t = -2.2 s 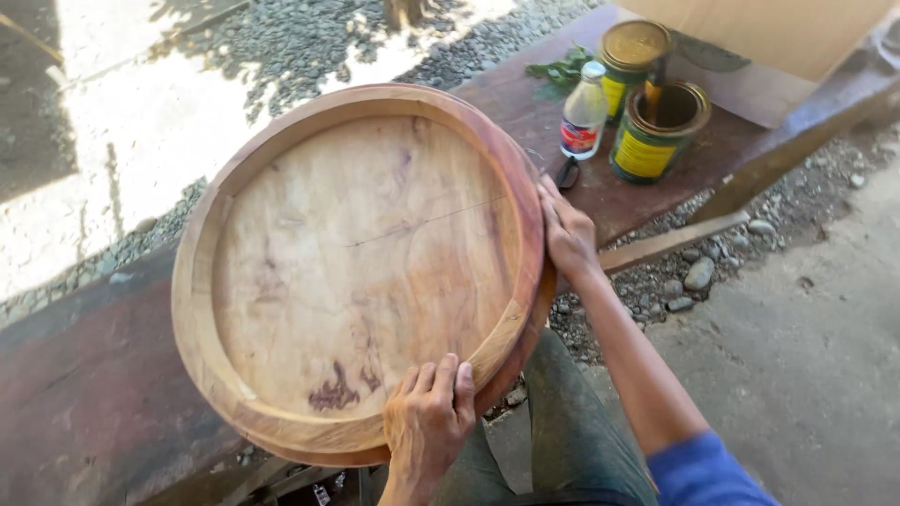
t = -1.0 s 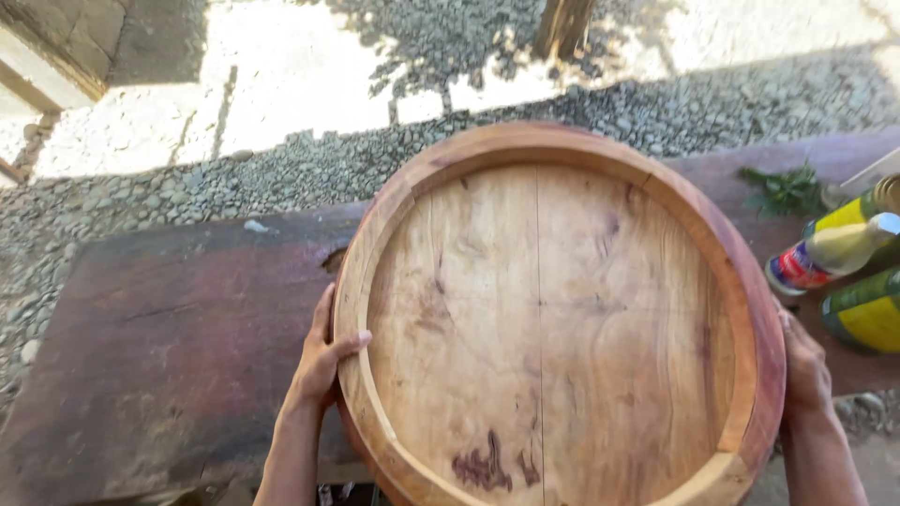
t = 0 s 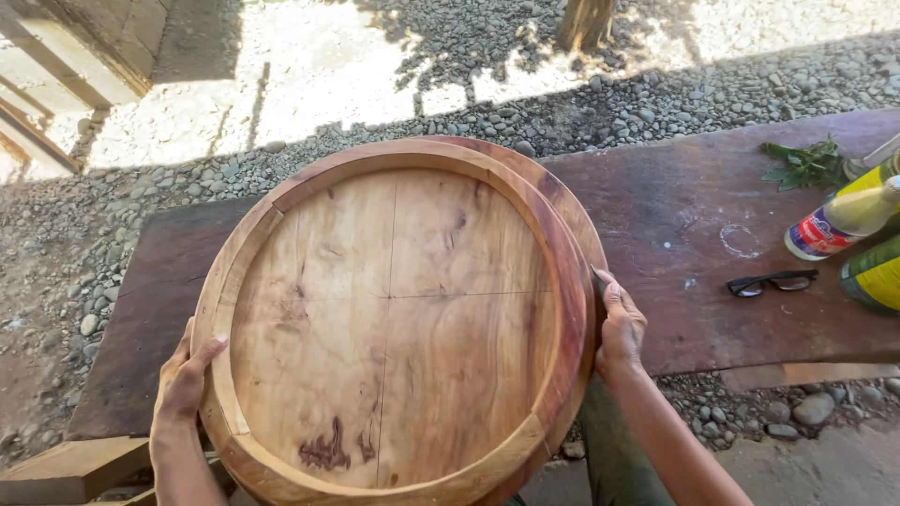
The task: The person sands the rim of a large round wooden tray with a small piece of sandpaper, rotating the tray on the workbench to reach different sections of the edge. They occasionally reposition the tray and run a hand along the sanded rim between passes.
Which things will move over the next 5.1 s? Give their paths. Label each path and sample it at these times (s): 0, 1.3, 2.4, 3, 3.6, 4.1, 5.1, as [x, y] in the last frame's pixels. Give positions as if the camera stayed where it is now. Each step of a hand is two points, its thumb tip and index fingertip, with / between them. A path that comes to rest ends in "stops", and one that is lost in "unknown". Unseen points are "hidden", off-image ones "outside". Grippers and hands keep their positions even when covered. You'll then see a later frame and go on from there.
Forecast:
large round wooden tray: [397, 320] [440, 294] [458, 274] [459, 275] [466, 279] [470, 281] [463, 275]
small piece of sandpaper: [602, 278] [582, 345] [631, 299] [629, 275] [627, 253] [621, 231] [610, 191]
left hand: [223, 340]/[196, 318] [352, 432]/[339, 406] [505, 354]/[485, 341] [504, 354]/[486, 341] [514, 361]/[504, 356] stops
right hand: [616, 282]/[599, 270] [588, 322]/[584, 325] [624, 320]/[621, 313] [630, 270]/[625, 245] [629, 276]/[626, 247] [619, 317]/[626, 284] [624, 203]/[616, 199]

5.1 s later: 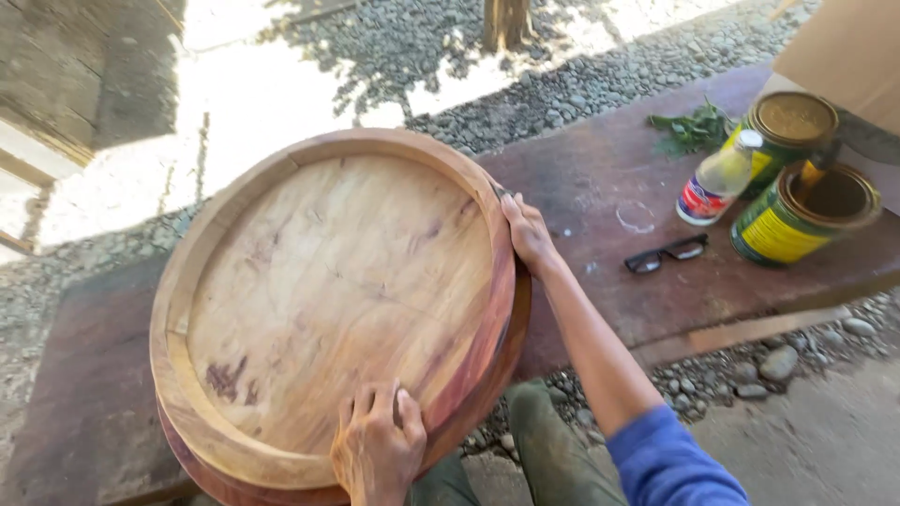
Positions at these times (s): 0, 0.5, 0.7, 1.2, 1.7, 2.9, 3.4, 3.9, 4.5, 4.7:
large round wooden tray: [337, 309] [334, 293] [329, 295] [323, 301] [308, 311] [313, 308] [334, 295] [354, 294] [362, 295] [362, 293]
small piece of sandpaper: [499, 193] [462, 155] [500, 196] [488, 246] [478, 275] [500, 230] [501, 274] [501, 291] [508, 281] [497, 197]
left hand: [401, 393]/[394, 380] [390, 415]/[383, 400] [392, 399]/[386, 384] [401, 394]/[389, 377] [402, 389]/[389, 379] [408, 393]/[393, 377] [399, 403]/[389, 383] [430, 376]/[416, 362] [487, 340]/[468, 311] [491, 333]/[470, 308]
right hand: [510, 203]/[510, 199] [474, 159]/[465, 170] [508, 212]/[500, 198] [504, 265]/[494, 238] [489, 300]/[481, 270] [507, 238]/[502, 214] [507, 289]/[506, 256] [511, 305]/[508, 273] [517, 301]/[510, 269] [508, 218]/[497, 196]

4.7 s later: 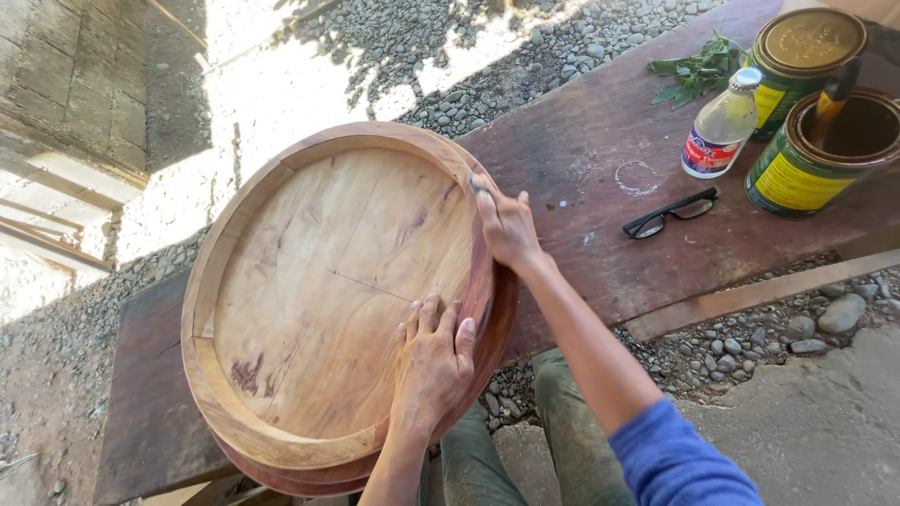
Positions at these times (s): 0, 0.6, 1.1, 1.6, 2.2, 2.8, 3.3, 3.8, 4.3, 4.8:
large round wooden tray: [342, 295] [341, 298] [343, 299] [338, 294] [337, 297] [324, 313] [320, 302] [326, 305] [331, 311] [326, 305]
small piece of sandpaper: [474, 183] [496, 182] [506, 243] [518, 309] [511, 350] [517, 290] [522, 244] [518, 260] [515, 277] [508, 291]
left hand: [469, 322]/[453, 298] [473, 324]/[452, 303] [475, 323]/[449, 308] [476, 324]/[448, 308] [478, 320]/[452, 314] [482, 319]/[457, 321] stops
right hand: [486, 203]/[477, 181] [509, 185]/[501, 191] [503, 326]/[503, 294] [524, 319]/[523, 286] [513, 359]/[514, 325] [524, 292]/[529, 263] [526, 263]/[528, 237] [526, 271]/[526, 249] [522, 300]/[520, 270] [518, 310]/[514, 278]

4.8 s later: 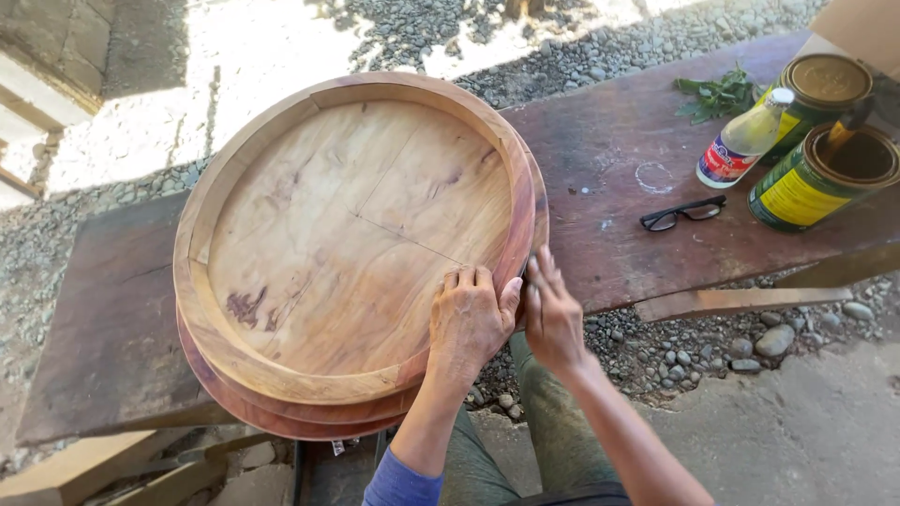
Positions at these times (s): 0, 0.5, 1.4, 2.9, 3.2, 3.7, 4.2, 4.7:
large round wooden tray: [357, 245] [362, 237] [373, 226] [391, 234] [381, 238] [376, 240] [385, 237] [388, 229]
small piece of sandpaper: [530, 263] [538, 243] [513, 136] [565, 209] [557, 262] [549, 249] [550, 227] [548, 190]
right hand: [539, 281]/[537, 252] [546, 259]/[540, 231] [527, 149]/[518, 137] [569, 210]/[554, 226] [562, 269]/[557, 246] [556, 256]/[555, 227] [554, 244]/[552, 218] [553, 212]/[549, 190]

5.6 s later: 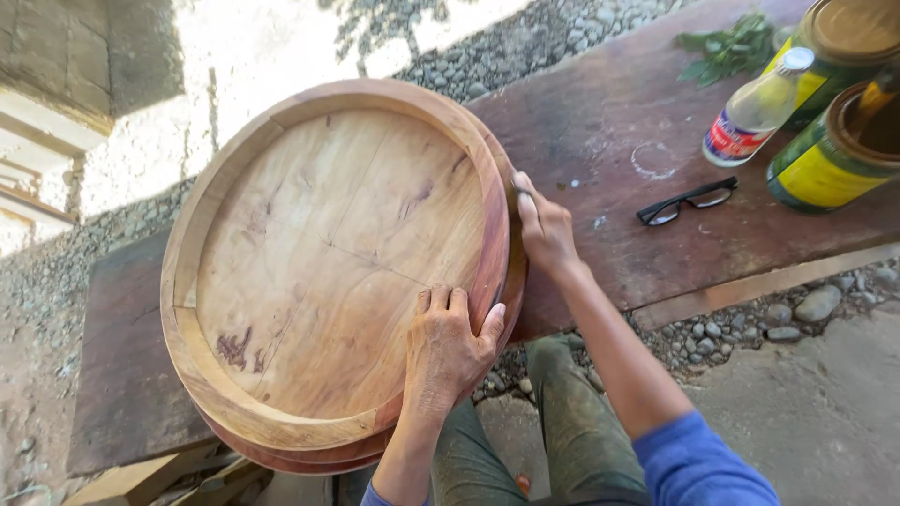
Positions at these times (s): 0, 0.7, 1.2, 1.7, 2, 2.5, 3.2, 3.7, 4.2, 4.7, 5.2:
large round wooden tray: [339, 267] [338, 277] [342, 273] [342, 272] [340, 275] [329, 287] [322, 313] [341, 282] [345, 287] [346, 273] [349, 275]
small piece of sandpaper: [516, 183] [516, 186] [505, 169] [508, 170] [507, 230] [505, 345] outside [400, 388] [415, 451] hidden hidden
left hand: [500, 312]/[464, 303] [500, 307]/[466, 305] [502, 309]/[467, 304] [501, 308]/[468, 302] [497, 304]/[471, 304] [476, 282]/[462, 279] outside/[370, 493] [436, 396]/[413, 375] [411, 448]/[406, 422] [475, 412]/[456, 390] [369, 428]/[373, 409]
right hand: [527, 200]/[521, 178] [530, 217]/[524, 191] [519, 189]/[513, 165] [518, 193]/[514, 169] [519, 291]/[518, 254] [485, 369]/[482, 330] [408, 488]/[397, 476] [475, 263]/[465, 259] [482, 260]/[477, 262] stops

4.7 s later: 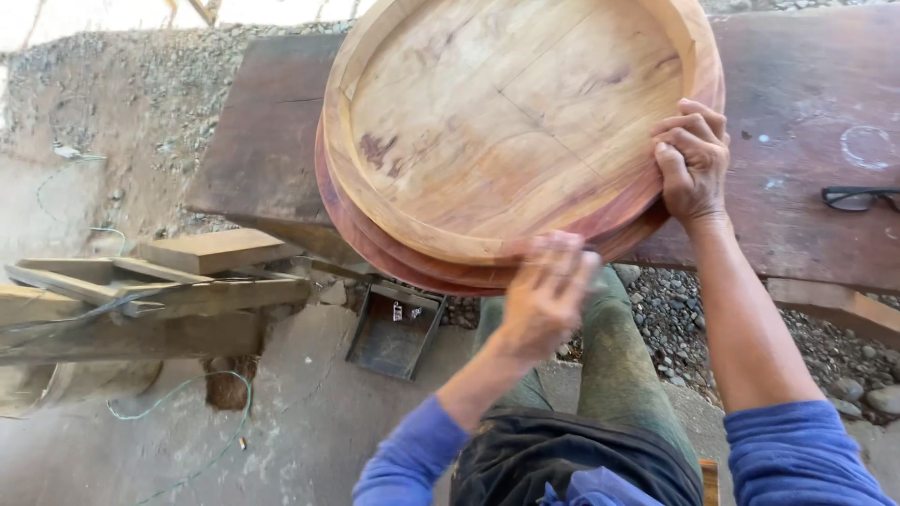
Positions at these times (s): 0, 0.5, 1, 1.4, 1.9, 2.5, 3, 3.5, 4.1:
large round wooden tray: [520, 115] [521, 119] [517, 114] [502, 123] [498, 117] [489, 123] [476, 115] [494, 121] [499, 119]
small piece of sandpaper: hidden hidden hidden [626, 230] [643, 227] [665, 224] [621, 243] [586, 261] [558, 278]
left hand: [592, 283]/[588, 253] [474, 265]/[493, 246] [524, 261]/[532, 236] [606, 232]/[612, 203] [680, 202]/[684, 166] [633, 231]/[654, 198] [596, 249]/[612, 217] [572, 269]/[583, 238] [545, 271]/[557, 245]
right hand: [660, 151]/[652, 157] [661, 150]/[651, 157] [671, 148]/[662, 135] [698, 156]/[697, 142] [689, 161]/[665, 170] [684, 161]/[659, 177] [680, 155]/[655, 180] [711, 151]/[676, 162] [720, 153]/[684, 157]

